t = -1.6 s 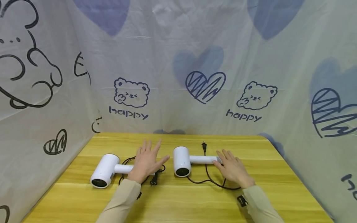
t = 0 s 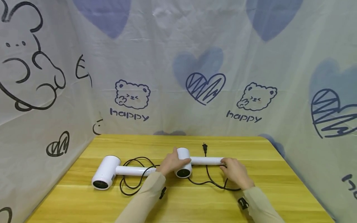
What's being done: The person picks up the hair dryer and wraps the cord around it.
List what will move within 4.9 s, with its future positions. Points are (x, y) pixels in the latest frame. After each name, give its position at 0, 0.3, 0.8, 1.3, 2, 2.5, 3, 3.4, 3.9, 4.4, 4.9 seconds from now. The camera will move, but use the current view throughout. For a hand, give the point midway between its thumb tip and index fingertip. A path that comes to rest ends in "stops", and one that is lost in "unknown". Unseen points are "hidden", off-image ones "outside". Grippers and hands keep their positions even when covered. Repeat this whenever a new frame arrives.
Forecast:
white hair dryer with black cord: (194, 161) (194, 161) (194, 161) (194, 161) (190, 151) (185, 143) (180, 147) (182, 149) (176, 146) (183, 150) (179, 144)
left hand: (181, 151) (182, 151) (183, 153) (183, 152) (177, 143) (169, 139) (169, 142) (170, 142) (164, 141) (170, 142) (168, 142)
right hand: (217, 161) (222, 160) (221, 159) (223, 159) (224, 158) (219, 143) (213, 154) (212, 149) (209, 144) (204, 147) (208, 150)

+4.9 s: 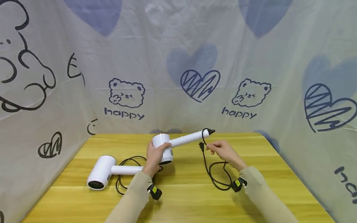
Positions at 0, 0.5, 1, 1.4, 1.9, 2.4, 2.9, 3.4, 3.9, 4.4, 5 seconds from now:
white hair dryer with black cord: (175, 142) (178, 148) (177, 148) (175, 144) (175, 143) (177, 147) (178, 150) (179, 146) (177, 143) (175, 141) (175, 140)
right hand: (204, 147) (213, 147) (208, 139) (207, 136) (206, 143) (213, 148) (207, 144) (205, 140) (207, 136) (205, 139) (209, 147)

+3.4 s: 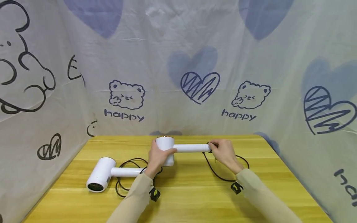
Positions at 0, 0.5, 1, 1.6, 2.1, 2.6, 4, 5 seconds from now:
white hair dryer with black cord: (178, 148) (177, 145) (175, 143) (174, 141) (178, 146) (179, 152) (172, 140) (178, 145)
left hand: (167, 142) (165, 141) (163, 141) (163, 140) (169, 142) (170, 145) (161, 139) (169, 142)
right hand: (205, 142) (206, 138) (205, 141) (209, 149) (214, 147) (212, 139) (206, 140) (214, 142)

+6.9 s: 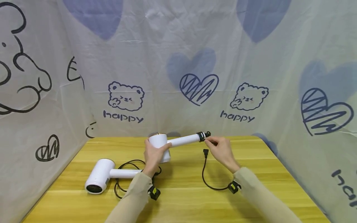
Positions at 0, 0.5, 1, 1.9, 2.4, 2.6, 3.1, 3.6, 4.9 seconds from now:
white hair dryer with black cord: (173, 142) (170, 139) (171, 139) (179, 147) (178, 152) (177, 152) (176, 147) (173, 146) (170, 142)
left hand: (161, 139) (158, 137) (160, 138) (169, 142) (168, 144) (167, 144) (164, 140) (161, 140) (157, 140)
right hand: (202, 139) (203, 142) (207, 147) (215, 144) (210, 137) (207, 137) (203, 139) (200, 142) (201, 142)

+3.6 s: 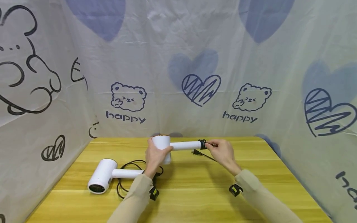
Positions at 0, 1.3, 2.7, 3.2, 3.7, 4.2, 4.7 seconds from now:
white hair dryer with black cord: (175, 146) (172, 142) (178, 149) (179, 153) (179, 154) (177, 150) (173, 145)
left hand: (163, 140) (160, 140) (169, 145) (169, 145) (169, 145) (165, 142) (162, 140)
right hand: (202, 142) (203, 143) (216, 133) (212, 133) (207, 133) (203, 134) (202, 139)

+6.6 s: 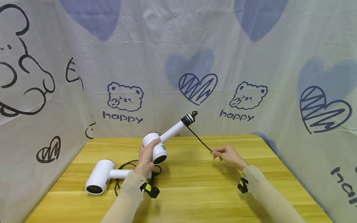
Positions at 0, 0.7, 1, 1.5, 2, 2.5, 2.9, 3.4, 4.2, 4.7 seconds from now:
white hair dryer with black cord: (165, 137) (177, 148) (177, 152) (179, 155) (173, 149) (168, 144) (167, 143) (166, 141) (175, 144) (178, 149)
left hand: (155, 138) (168, 144) (167, 146) (168, 146) (161, 142) (156, 140) (156, 140) (155, 140) (166, 141) (169, 144)
right hand: (209, 151) (214, 145) (213, 138) (210, 132) (204, 133) (201, 140) (198, 149) (201, 147) (209, 154) (215, 146)

